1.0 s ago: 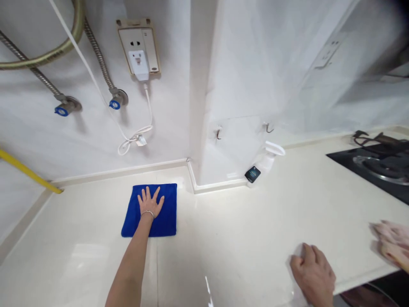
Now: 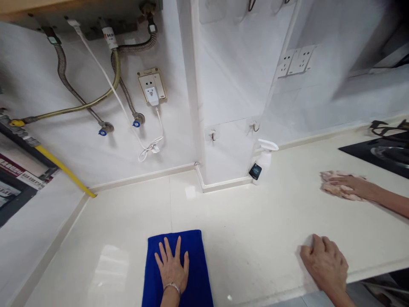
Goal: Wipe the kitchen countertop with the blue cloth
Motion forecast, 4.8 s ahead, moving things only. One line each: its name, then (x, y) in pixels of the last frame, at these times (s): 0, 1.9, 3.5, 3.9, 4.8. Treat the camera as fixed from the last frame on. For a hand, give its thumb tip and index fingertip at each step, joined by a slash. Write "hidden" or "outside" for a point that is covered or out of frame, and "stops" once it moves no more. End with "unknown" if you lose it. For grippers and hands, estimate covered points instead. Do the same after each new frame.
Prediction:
blue cloth: (176, 271) (171, 206) (175, 271) (175, 269) (174, 266)
left hand: (184, 254)/(178, 238) (179, 195)/(174, 188) (181, 251)/(173, 237) unknown

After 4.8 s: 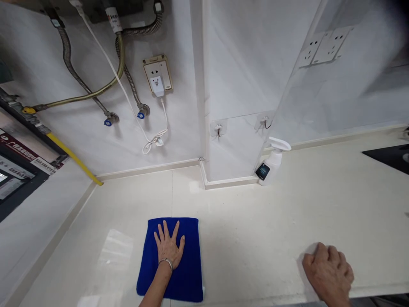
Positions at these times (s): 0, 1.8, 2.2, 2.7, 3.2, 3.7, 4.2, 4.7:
blue cloth: (172, 256) (176, 185) (184, 196) (185, 203) (185, 196) (185, 185) (185, 180) (187, 184)
left hand: (181, 236)/(177, 222) (183, 175)/(177, 170) (191, 185)/(184, 178) (192, 193)/(187, 185) (193, 183)/(186, 178) (193, 173)/(187, 168) (194, 168)/(187, 165) (194, 173)/(188, 169)

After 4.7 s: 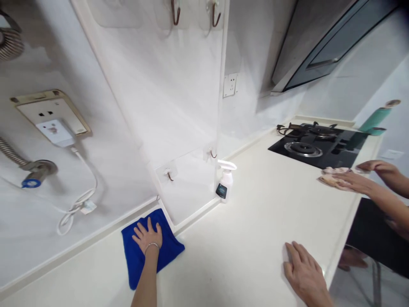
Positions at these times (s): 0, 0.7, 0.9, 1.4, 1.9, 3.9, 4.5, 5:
blue cloth: (151, 245) (163, 293) (166, 301) (164, 285) (155, 279) (207, 272) (235, 247) (237, 244)
left hand: (156, 225)/(147, 220) (167, 269)/(157, 258) (169, 281)/(158, 267) (182, 265)/(173, 249) (170, 244)/(163, 233) (231, 272)/(225, 252) (255, 233)/(249, 218) (236, 238)/(232, 223)
right hand: (289, 262)/(287, 244) (288, 260)/(288, 246) (288, 260)/(288, 246) (290, 259)/(287, 243) (288, 262)/(288, 247) (283, 256)/(286, 239) stops

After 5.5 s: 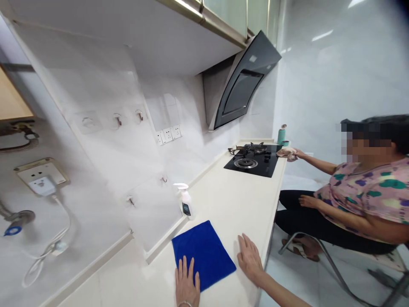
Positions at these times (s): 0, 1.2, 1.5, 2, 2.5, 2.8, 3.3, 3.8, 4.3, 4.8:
blue cloth: (202, 256) (205, 272) (203, 270) (187, 257) (190, 264) (202, 280) (196, 273) (189, 260) (189, 264) (178, 277)
right hand: (240, 252)/(237, 237) (209, 253)/(199, 241) (204, 251)/(196, 235) (191, 241)/(186, 227) (194, 244)/(188, 231) (207, 260)/(198, 244) (191, 254)/(192, 234) (187, 242)/(187, 226) (187, 243)/(187, 228) (177, 255)/(179, 237)

